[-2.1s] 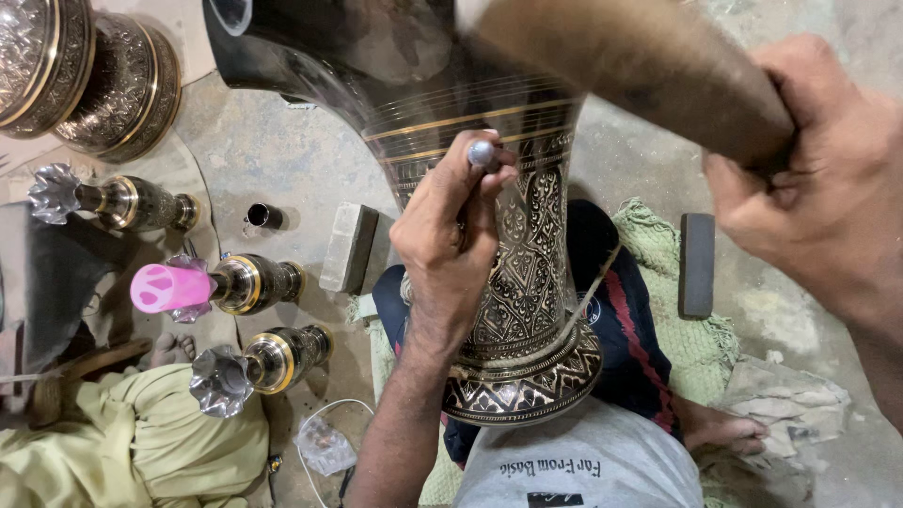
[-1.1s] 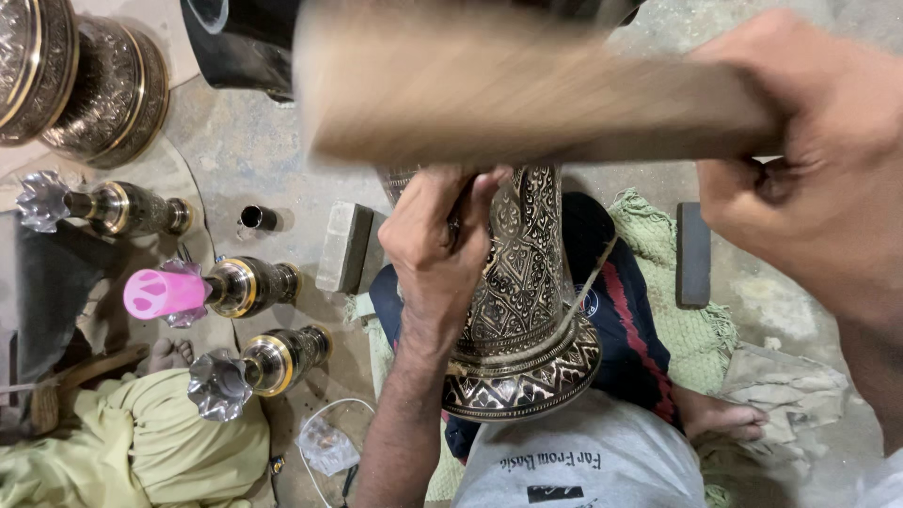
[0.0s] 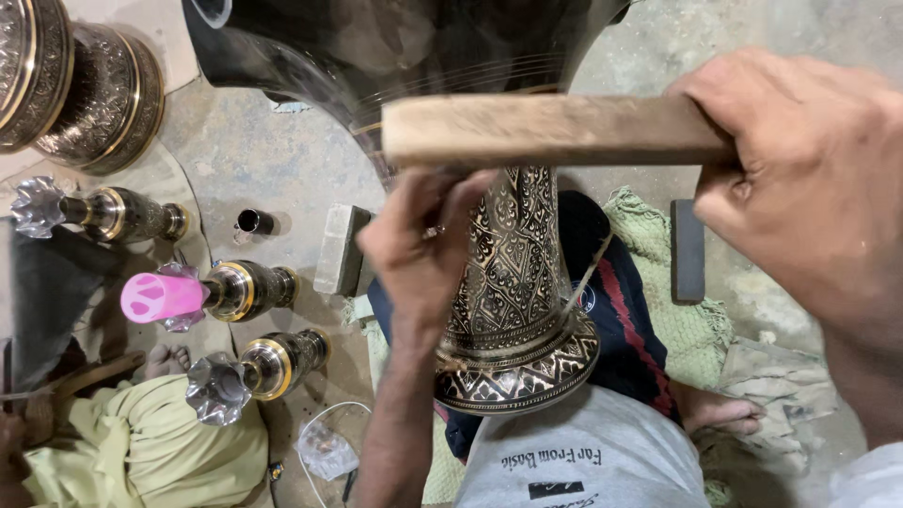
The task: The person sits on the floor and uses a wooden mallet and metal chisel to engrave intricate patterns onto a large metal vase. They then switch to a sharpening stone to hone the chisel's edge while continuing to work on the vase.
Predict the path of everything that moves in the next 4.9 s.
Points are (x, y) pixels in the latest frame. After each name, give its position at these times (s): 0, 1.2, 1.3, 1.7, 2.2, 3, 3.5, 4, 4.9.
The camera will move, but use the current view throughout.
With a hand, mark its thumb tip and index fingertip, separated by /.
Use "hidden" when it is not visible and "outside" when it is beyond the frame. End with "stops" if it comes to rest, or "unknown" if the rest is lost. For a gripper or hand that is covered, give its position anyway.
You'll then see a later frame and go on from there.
wooden mallet stick: (564, 131) (673, 140) (722, 76) (626, 76) (550, 74) (537, 119) (586, 25) (616, 31) (572, 62)
metal chisel: hidden (371, 180) (385, 167) (421, 171) (429, 166) (434, 155) (437, 148) (452, 138) (452, 146)
left hand: (477, 179)/(463, 166) (401, 188)/(367, 156) (417, 177)/(381, 144) (443, 176)/(419, 145) (449, 177)/(433, 159) (458, 181)/(442, 166) (447, 171)/(426, 130) (454, 167)/(432, 118) (456, 174)/(441, 131)
right hand: (703, 144)/(699, 114) (714, 233)/(716, 194) (722, 200)/(731, 157) (715, 112)/(711, 61) (678, 67)/(648, 20) (687, 73)/(632, 38) (688, 116)/(670, 34) (708, 143)/(683, 47) (700, 140)/(642, 71)

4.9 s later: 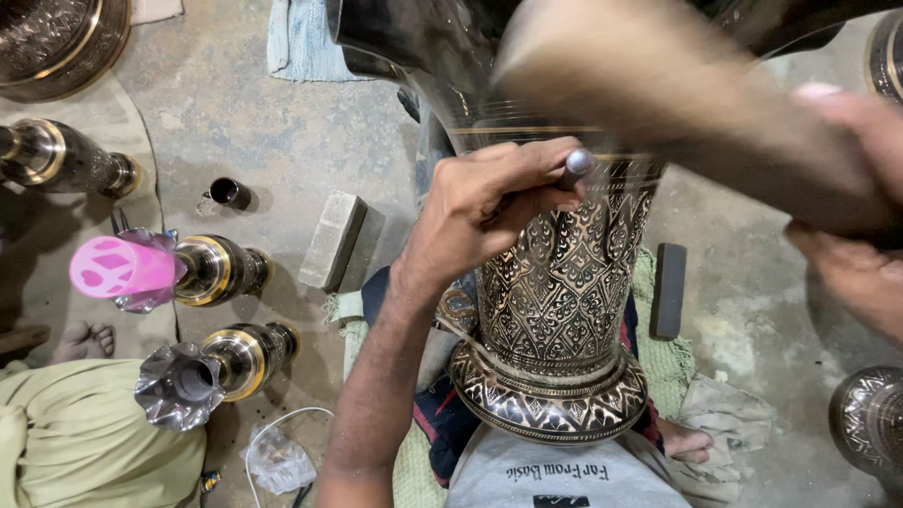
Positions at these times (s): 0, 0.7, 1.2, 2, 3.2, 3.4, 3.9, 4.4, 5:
wooden mallet stick: (698, 113) (682, 137) (657, 107) (612, 129) (631, 150) (625, 136) (587, 27) (546, 119) (560, 87)
metal chisel: (574, 168) (539, 164) (515, 161) hidden hidden hidden (494, 165) (507, 183) (502, 171)
left hand: (566, 198)/(572, 151) (565, 200)/(567, 168) (523, 182)/(524, 146) (530, 201)/(534, 171) (528, 196)/(532, 180) (519, 187)/(515, 170) (522, 185)/(503, 147) (524, 189)/(511, 162) (523, 193)/(519, 167)
right hand: (809, 213)/(786, 142) (784, 199)/(766, 124) (731, 166)/(750, 87) (756, 173)/(714, 92) (787, 165)/(737, 94) (781, 141)/(705, 76) (765, 76)/(648, 23) (749, 116)/(614, 43) (779, 103)/(657, 53)

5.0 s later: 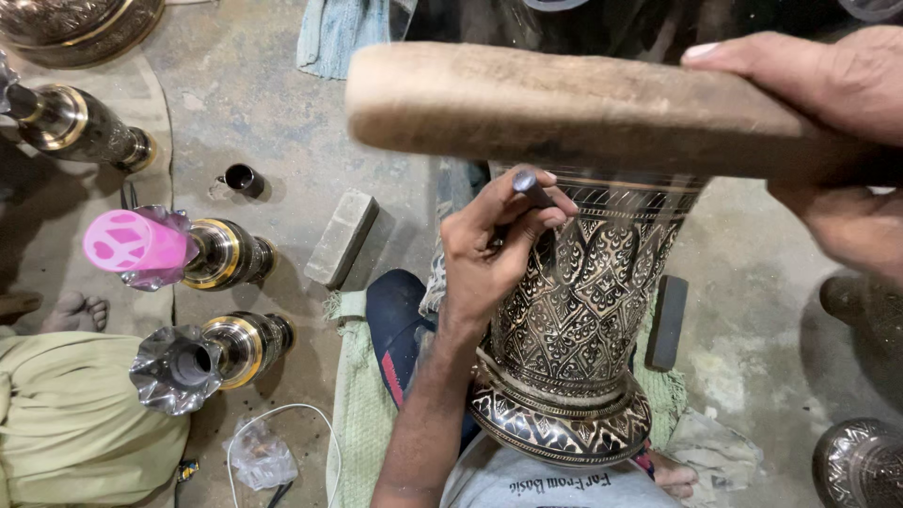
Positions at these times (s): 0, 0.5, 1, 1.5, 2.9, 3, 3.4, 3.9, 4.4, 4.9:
wooden mallet stick: (607, 113) (629, 158) (757, 113) (852, 120) (654, 201) (677, 138) (658, 169) (734, 128) (696, 149) (697, 134)
metal chisel: (532, 188) (548, 182) (565, 176) (585, 185) (574, 202) (574, 204) (569, 208) (545, 210) (563, 211) (538, 187)
left hand: (550, 211)/(550, 186) (543, 215)/(546, 191) (570, 211)/(584, 161) (570, 214)/(594, 171) (563, 235)/(576, 207) (559, 231)/(576, 198) (555, 237)/(570, 202) (557, 237)/(561, 198) (552, 234)/(560, 198) (557, 205)/(537, 160)
right hand: (819, 151)/(711, 91) (800, 176)/(716, 94) (787, 235)/(794, 158) (816, 260)/(816, 186) (766, 247)/(747, 157) (769, 247)/(731, 158) (771, 247)/(734, 155) (800, 254)/(765, 165) (817, 257)/(770, 168) (798, 192)/(793, 126)

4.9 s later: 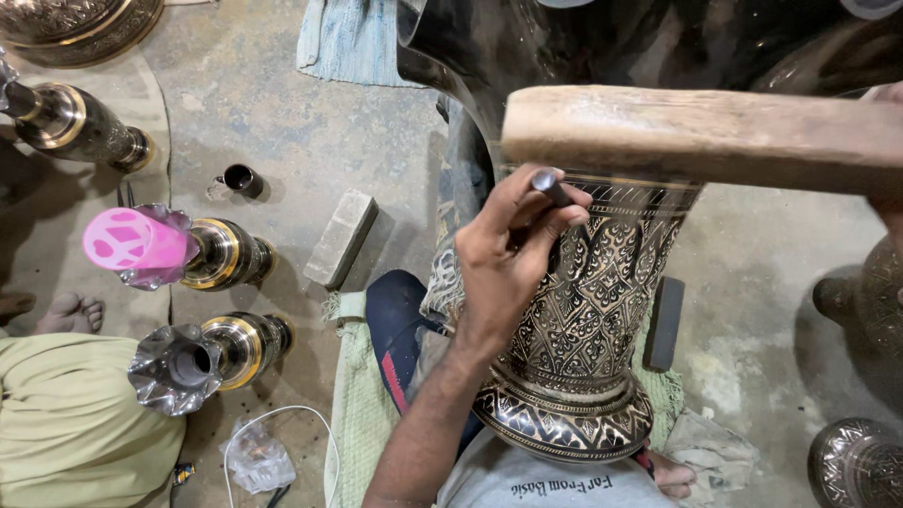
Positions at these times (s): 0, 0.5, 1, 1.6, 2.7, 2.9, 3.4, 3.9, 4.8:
wooden mallet stick: (705, 138) (663, 136) (659, 169) (634, 146) (678, 197) (713, 115) (693, 107) (648, 201) (883, 300)
metal chisel: (550, 188) hidden hidden hidden hidden (554, 218) (555, 213) (601, 198) (700, 166)
left hand: (569, 206)/(550, 161) (567, 211)/(563, 189) (568, 213)/(558, 186) (566, 224)/(559, 217) (564, 242)/(571, 216) (561, 232)/(565, 197) (564, 232)/(565, 196) (573, 229)/(564, 212) (671, 207)/(706, 144)
right hand: (805, 196)/(802, 131) (822, 169)/(789, 96) (836, 185)/(790, 121) (784, 185)/(763, 130) (809, 193)/(797, 154) (813, 196)/(799, 154) (824, 189)/(798, 136) (840, 209)/(807, 160) (829, 326)/outside

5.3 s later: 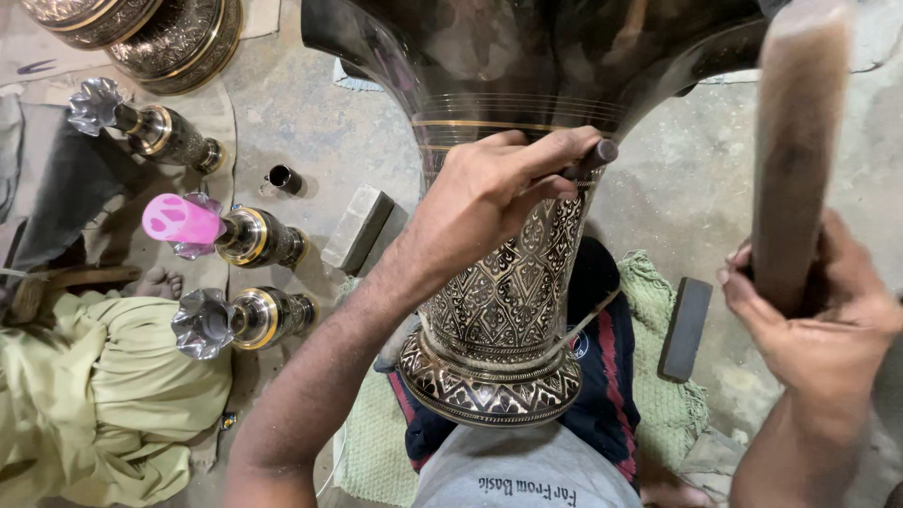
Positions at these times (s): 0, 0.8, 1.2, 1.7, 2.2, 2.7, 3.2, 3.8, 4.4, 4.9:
wooden mallet stick: (797, 155) (789, 133) (733, 142) (703, 162) (641, 185) (734, 177) (792, 135) (644, 133) (641, 151) (686, 111)
metal chisel: (595, 157) (589, 180) (585, 182) (587, 192) (590, 197) (578, 197) (547, 158) (550, 164) (547, 169) (545, 173)
left hand: (565, 188)/(593, 133) (567, 203)/(585, 157) (561, 207)/(582, 159) (567, 216)/(584, 169) (566, 219)/(586, 175) (560, 220)/(575, 175) (540, 187)/(538, 128) (543, 186)/(542, 142) (548, 192)/(553, 163) (540, 195)/(545, 148)
right hand: (726, 268)/(771, 221) (714, 231)/(732, 185) (715, 235)/(724, 206) (700, 240)/(714, 209) (712, 244)/(701, 202) (690, 240)/(702, 218) (713, 258)/(767, 218) (747, 200)/(758, 166) (735, 190)/(744, 148) (741, 182)/(766, 159)

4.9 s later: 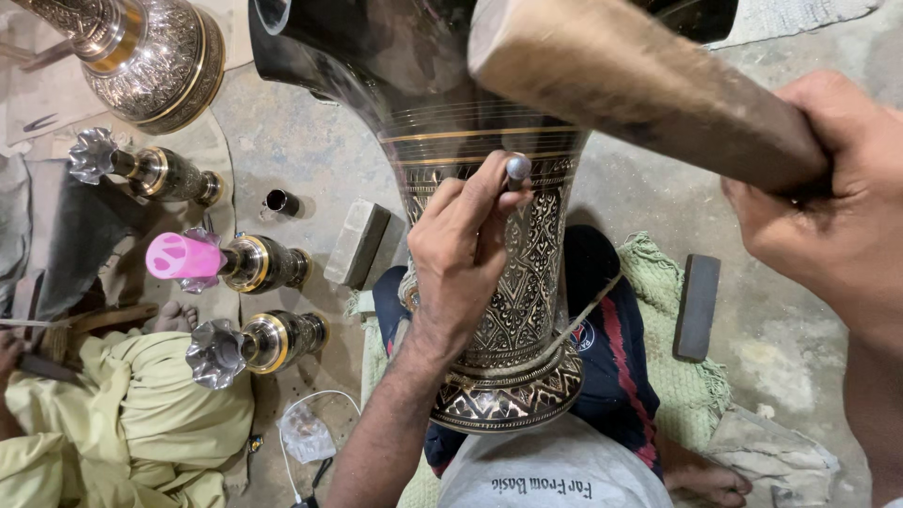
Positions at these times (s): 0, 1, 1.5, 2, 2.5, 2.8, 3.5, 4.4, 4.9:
wooden mallet stick: (649, 92) (581, 163) (594, 158) (652, 154) (608, 194) (720, 94) (591, 189) (677, 299) (676, 270)
metal chisel: (515, 172) hidden hidden hidden hidden (535, 190) hidden (505, 399) (527, 378)
left hand: (516, 194)/(508, 148) (524, 193)/(516, 162) (523, 204)/(517, 175) (529, 208)/(524, 187) (528, 214)/(527, 183) (525, 218)/(524, 168) (533, 213)/(530, 191) (519, 397)/(521, 387) (529, 389)/(513, 359)
right hand: (717, 158)/(738, 132) (697, 173)/(709, 144) (724, 175)/(720, 144) (731, 184)/(732, 160) (734, 176)/(746, 185) (729, 175)/(759, 149) (698, 176)/(726, 186) (677, 324)/(696, 324) (674, 251)/(636, 266)

